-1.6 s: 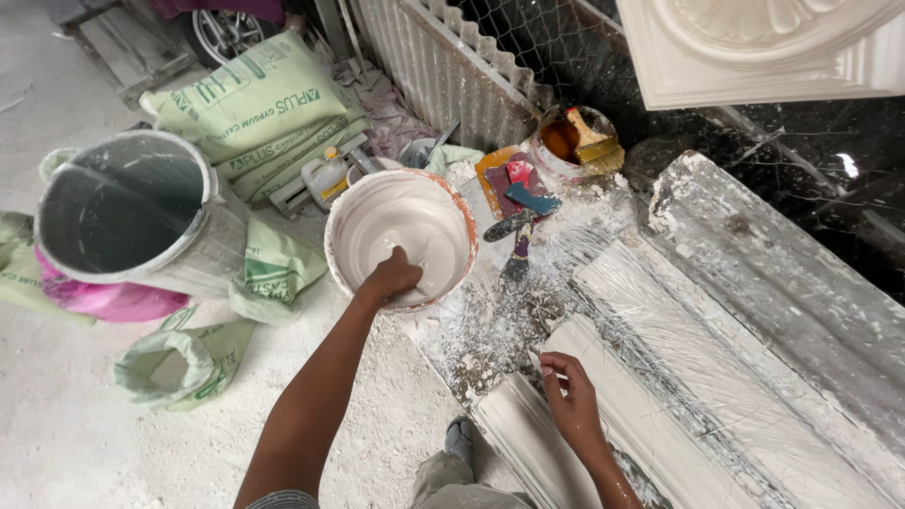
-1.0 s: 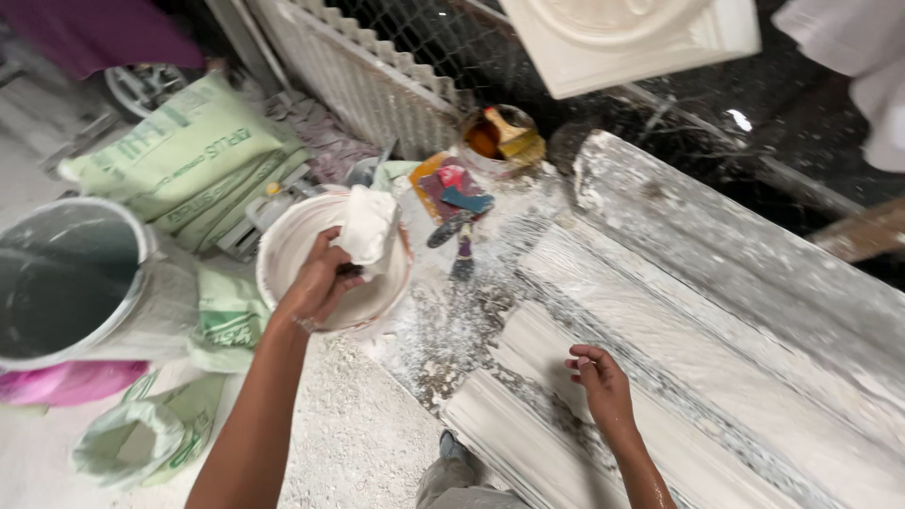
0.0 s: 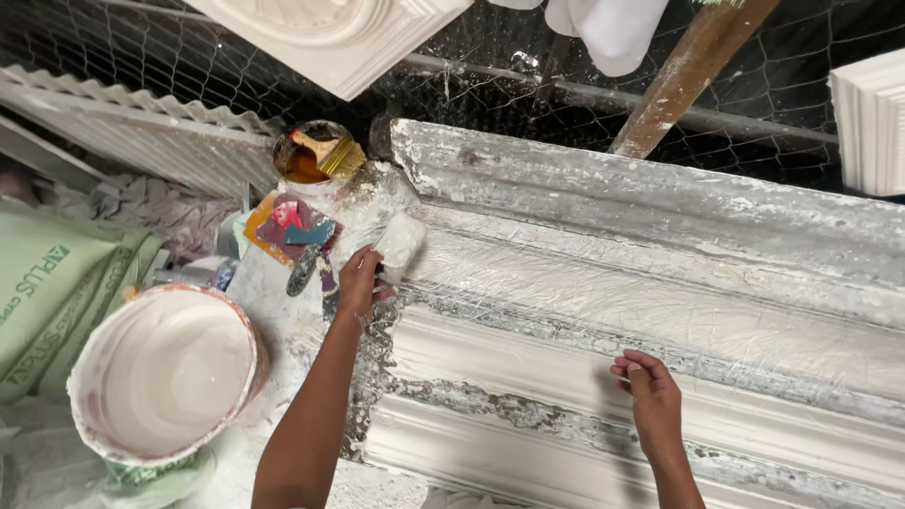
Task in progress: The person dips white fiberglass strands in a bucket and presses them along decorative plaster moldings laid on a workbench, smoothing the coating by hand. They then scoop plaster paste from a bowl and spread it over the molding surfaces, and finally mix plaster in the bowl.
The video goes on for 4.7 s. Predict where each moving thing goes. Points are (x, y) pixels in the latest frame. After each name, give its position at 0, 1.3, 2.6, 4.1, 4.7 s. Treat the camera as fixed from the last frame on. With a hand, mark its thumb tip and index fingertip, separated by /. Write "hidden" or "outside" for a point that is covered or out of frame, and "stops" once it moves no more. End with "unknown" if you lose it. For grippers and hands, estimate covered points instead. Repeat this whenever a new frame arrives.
small rectangular plastic scoop: (399, 247) (622, 288) outside outside outside
left hand: (378, 256)/(377, 248) (603, 278)/(593, 257) outside outside outside
right hand: (635, 365)/(625, 354) (817, 471)/(804, 452) outside outside outside

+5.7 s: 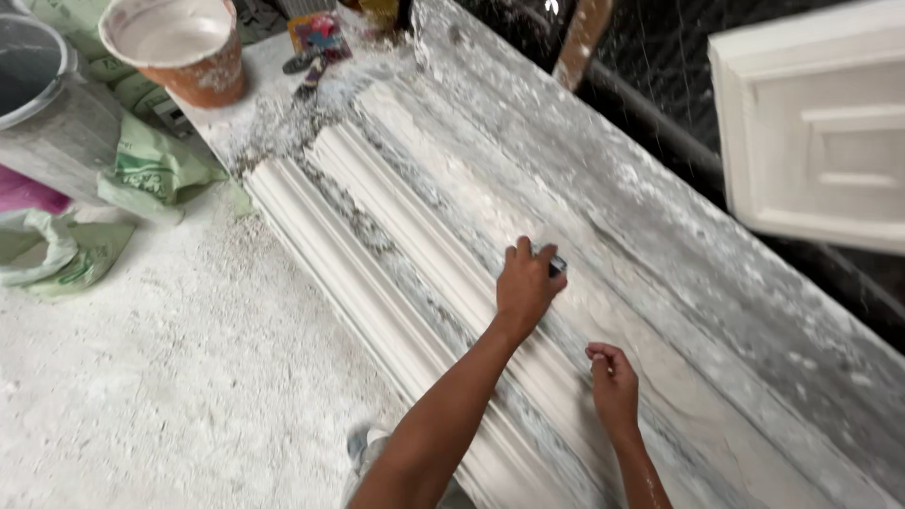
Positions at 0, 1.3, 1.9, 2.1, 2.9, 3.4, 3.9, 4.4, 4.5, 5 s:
small rectangular plastic scoop: (553, 262) (262, 120) (254, 110) stops
left hand: (566, 288)/(562, 258) (266, 156)/(262, 166) (370, 159)/(358, 145) (375, 163)/(369, 148) (374, 166)/(368, 150) (372, 165)/(364, 149) (373, 163)/(364, 147) (369, 162)/(360, 145) stops
right hand: (598, 351)/(590, 343) (390, 151)/(400, 125) (392, 132)/(406, 113) (393, 125)/(405, 108) (377, 151)/(380, 126) (390, 127)/(401, 108) (412, 152)/(421, 127) (392, 133)/(403, 111) (405, 146)/(415, 122) (479, 217)/(483, 192)

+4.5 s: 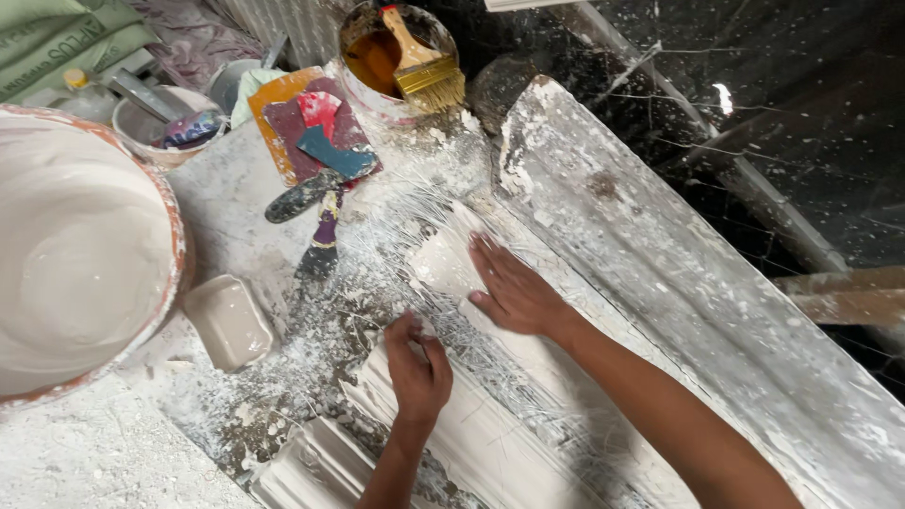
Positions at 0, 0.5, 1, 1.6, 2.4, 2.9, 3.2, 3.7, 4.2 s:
left hand: (425, 337)/(412, 315) (445, 359)/(432, 340) outside outside outside outside outside outside outside
right hand: (472, 293)/(477, 244) (595, 406)/(588, 355) outside/(747, 504) outside outside outside outside outside outside

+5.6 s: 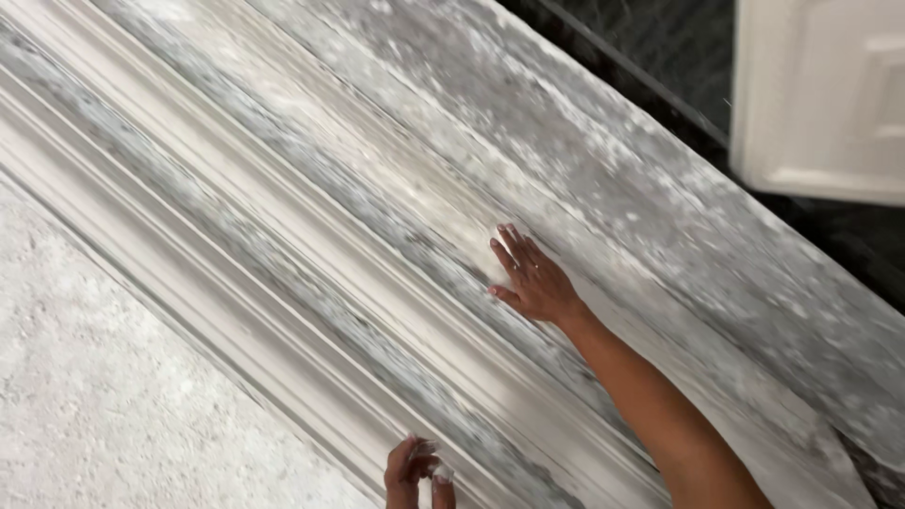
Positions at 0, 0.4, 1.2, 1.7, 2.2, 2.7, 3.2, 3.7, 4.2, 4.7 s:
left hand: (433, 456)/(400, 424) (288, 387)/(262, 366) (188, 235)/(156, 201) (222, 228)/(206, 184) (238, 219)/(220, 176) (248, 222)/(229, 188) (196, 233)/(166, 206) (191, 191)/(177, 157) (106, 138)/(93, 115) outside
right hand: (487, 286)/(492, 235) (378, 201)/(384, 147) (463, 210)/(475, 192) (468, 215)/(476, 210) (487, 154)/(493, 153) (365, 198)/(366, 158) (222, 69)/(219, 19) (323, 156)/(330, 118) (130, 16)/outside outside

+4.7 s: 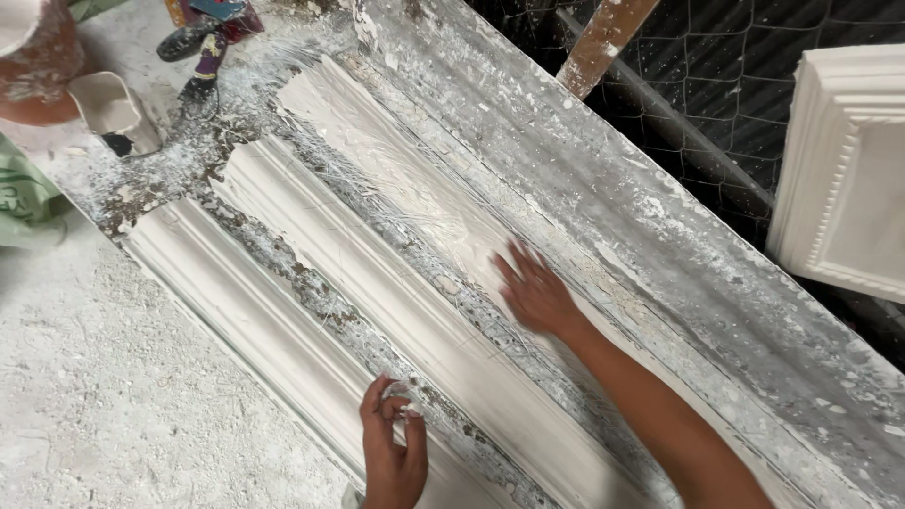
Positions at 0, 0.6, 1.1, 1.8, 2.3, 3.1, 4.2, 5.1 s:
left hand: (414, 416)/(384, 380) (372, 331)/(353, 298) (282, 251)/(267, 222) (287, 223)/(275, 195) (279, 209)/(264, 178) (332, 94)/(348, 68) (319, 116)/(339, 124) (439, 208)/(471, 221)
right hand: (499, 290)/(495, 253) (419, 238)/(423, 195) (326, 157)/(341, 112) (348, 174)/(360, 140) (323, 158)/(332, 124) (431, 132)/(417, 163) (332, 154)/(374, 144) (453, 261)/(489, 258)

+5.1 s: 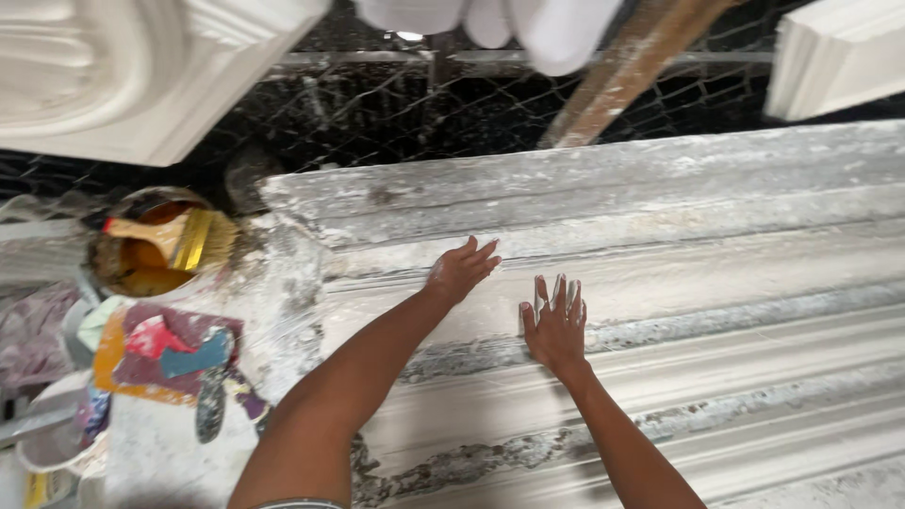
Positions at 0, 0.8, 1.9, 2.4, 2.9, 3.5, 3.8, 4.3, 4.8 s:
left hand: (466, 277)/(497, 262) (673, 250)/(694, 235) (901, 214)/outside outside outside outside outside outside outside
right hand: (524, 307)/(539, 276) (712, 297)/(724, 271) outside outside outside outside outside outside outside

